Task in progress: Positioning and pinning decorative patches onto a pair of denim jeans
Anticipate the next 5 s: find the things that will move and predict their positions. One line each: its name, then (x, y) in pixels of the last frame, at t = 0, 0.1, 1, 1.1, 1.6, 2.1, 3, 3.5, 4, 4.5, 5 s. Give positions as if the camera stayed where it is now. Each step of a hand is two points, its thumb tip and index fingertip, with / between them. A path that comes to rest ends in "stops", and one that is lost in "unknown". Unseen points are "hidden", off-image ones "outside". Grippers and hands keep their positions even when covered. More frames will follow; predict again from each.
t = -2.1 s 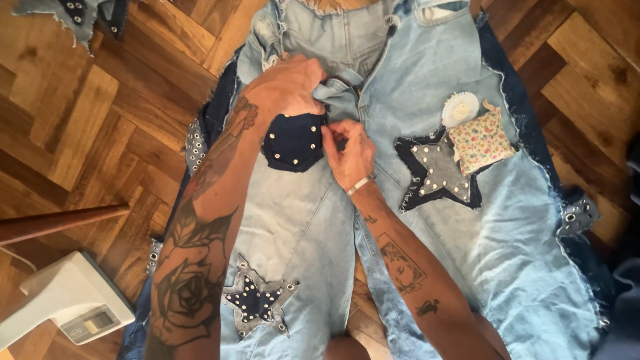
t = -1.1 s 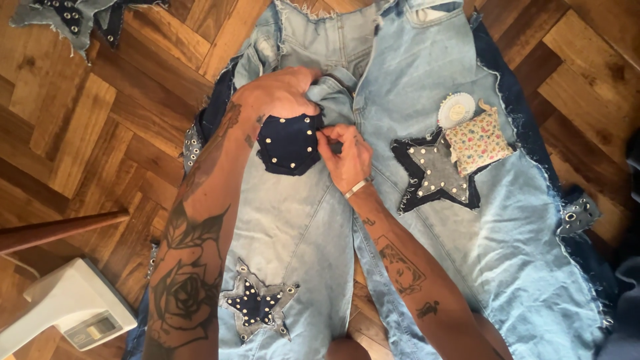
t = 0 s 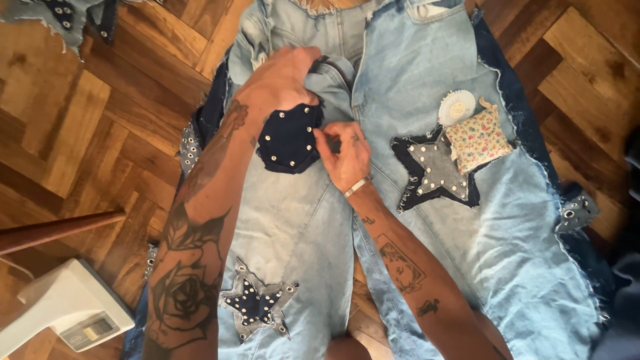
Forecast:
light blue denim jeans: (378, 170) (377, 168) (359, 194) stops
left hand: (309, 103)/(311, 70) (308, 97)/(313, 62) (317, 156)/(314, 146) (315, 154)/(311, 148) (308, 149)/(308, 150) (314, 153)/(310, 156) (316, 176)/(320, 157) stops
right hand: (317, 132)/(329, 131) (316, 134)/(323, 128) (337, 128)/(326, 123) (334, 129)/(326, 124) (324, 147)/(317, 127) (321, 151)/(309, 143) (325, 158)/(312, 148) (321, 157)/(307, 140) (387, 165)/(384, 151) (480, 156)/(482, 144) (461, 145)/(463, 145)

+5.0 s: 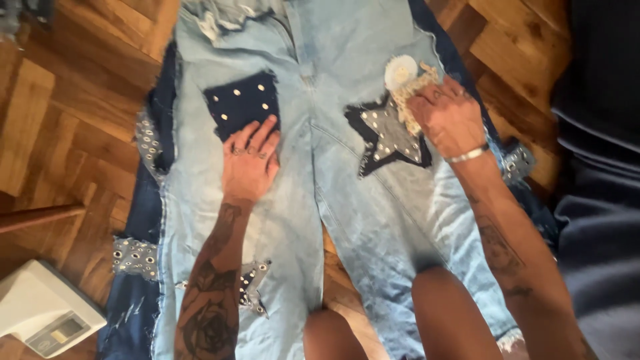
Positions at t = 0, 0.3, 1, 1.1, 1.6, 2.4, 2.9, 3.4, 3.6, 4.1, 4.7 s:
light blue denim jeans: (325, 160) (325, 160) (325, 160) (325, 160) (325, 160) (334, 147) (334, 153) (330, 155) stops
navy studded pocket patch: (242, 104) (242, 104) (242, 104) (242, 104) (242, 104) (242, 114) (248, 118) (250, 129) stops
left hand: (277, 150)/(283, 128) (275, 149)/(280, 128) (274, 148)/(280, 128) (274, 147)/(280, 128) (273, 147)/(279, 128) (246, 71)/(239, 50) (249, 96)/(238, 84) (264, 109)/(247, 102) stops
right hand: (413, 100)/(415, 101) (403, 100)/(404, 91) (276, 130)/(277, 127) (276, 130)/(276, 127) (275, 129)/(275, 126) (278, 134)/(277, 128) (278, 133)/(278, 128) (274, 129)/(275, 129) stops

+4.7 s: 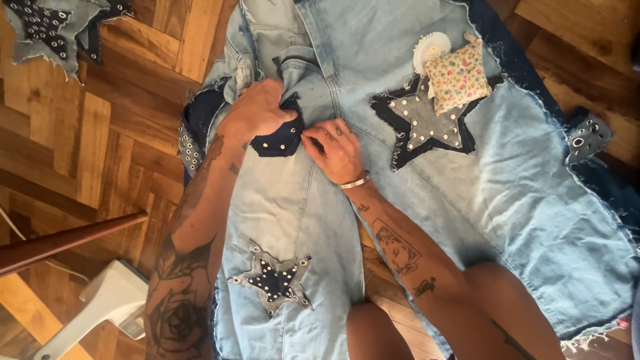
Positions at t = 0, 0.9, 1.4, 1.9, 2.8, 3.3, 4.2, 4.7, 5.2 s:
navy studded pocket patch: (279, 135) (275, 127) (286, 113) stops
left hand: (296, 113)/(279, 103) (283, 111)/(273, 82) (288, 95)/(295, 72) (276, 88)/(278, 61) (279, 95)/(272, 63) (278, 153)/(278, 133) (304, 165)/(296, 141) (310, 167)/(302, 143) (317, 164)/(309, 140)
right hand: (302, 135)/(305, 135) (303, 135)/(309, 132) (309, 135)/(307, 129) (319, 121)/(320, 121) (307, 132)/(293, 123) (324, 130)/(295, 130) (317, 137)/(292, 137) (347, 148)/(336, 139) (506, 76)/(505, 65)

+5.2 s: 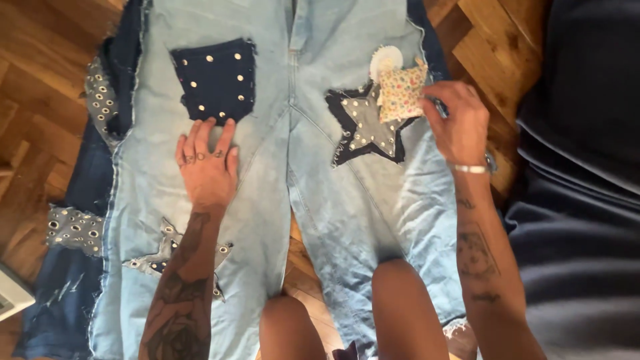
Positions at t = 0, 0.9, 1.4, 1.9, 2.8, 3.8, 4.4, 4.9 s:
light blue denim jeans: (295, 155) (295, 155) (295, 155) (295, 155) (295, 155) (306, 153) (307, 161) (303, 161)
navy studded pocket patch: (216, 80) (216, 80) (216, 80) (216, 80) (216, 80) (220, 95) (234, 106) (233, 112)
left hand: (240, 150)/(237, 122) (234, 150)/(233, 123) (232, 150)/(232, 124) (232, 152)/(232, 125) (212, 88)/(201, 72) (193, 44)/(193, 44) (227, 119)/(215, 60) (220, 121)/(207, 94)
right hand: (419, 103)/(420, 94) (388, 96)/(393, 89) (284, 101)/(283, 91) (238, 112)/(236, 110) (244, 112)/(242, 109) (251, 116)/(248, 109) (252, 111)/(249, 104) (249, 105)/(249, 105)

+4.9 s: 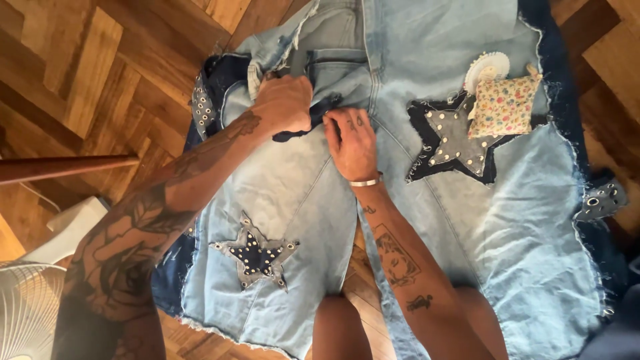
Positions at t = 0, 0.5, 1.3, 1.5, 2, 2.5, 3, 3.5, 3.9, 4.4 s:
navy studded pocket patch: (315, 116) (315, 110) (312, 114) (312, 116) (310, 110) (303, 93) (307, 86) stops
left hand: (304, 122)/(296, 96) (314, 127)/(300, 93) (310, 130)/(303, 102) (311, 126)/(303, 101) (296, 119)/(288, 103) (265, 35)/(272, 18) (289, 126)/(269, 70) (279, 141)/(271, 111) (286, 147)/(287, 120) (291, 138)/(295, 116)
right hand: (325, 115)/(325, 114) (325, 117)/(325, 117) (327, 113)/(331, 116) (327, 114)/(330, 117) (328, 120)/(327, 109) (328, 123)/(324, 113) (327, 119)/(320, 98) (321, 100)/(316, 63) (318, 107)/(316, 71) (554, 113)/(557, 102)

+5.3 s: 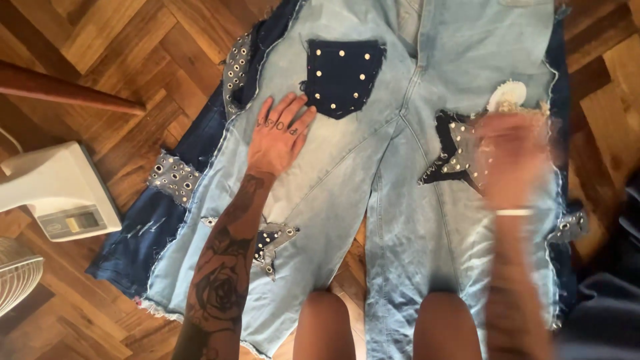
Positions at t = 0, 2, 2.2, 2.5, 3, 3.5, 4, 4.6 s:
light blue denim jeans: (370, 165) (370, 165) (370, 165) (384, 162) (387, 160) (380, 167) stops
navy studded pocket patch: (342, 77) (342, 77) (342, 77) (342, 87) (349, 89) (343, 100) (351, 104) (350, 106)
left hand: (308, 129)/(317, 107) (339, 70)/(337, 16) unknown
right hand: (519, 121)/(498, 124) (322, 121)/(326, 120) (327, 123)/(331, 119) (327, 124)/(331, 120) (332, 123)/(335, 120) (331, 122)/(334, 119) stops

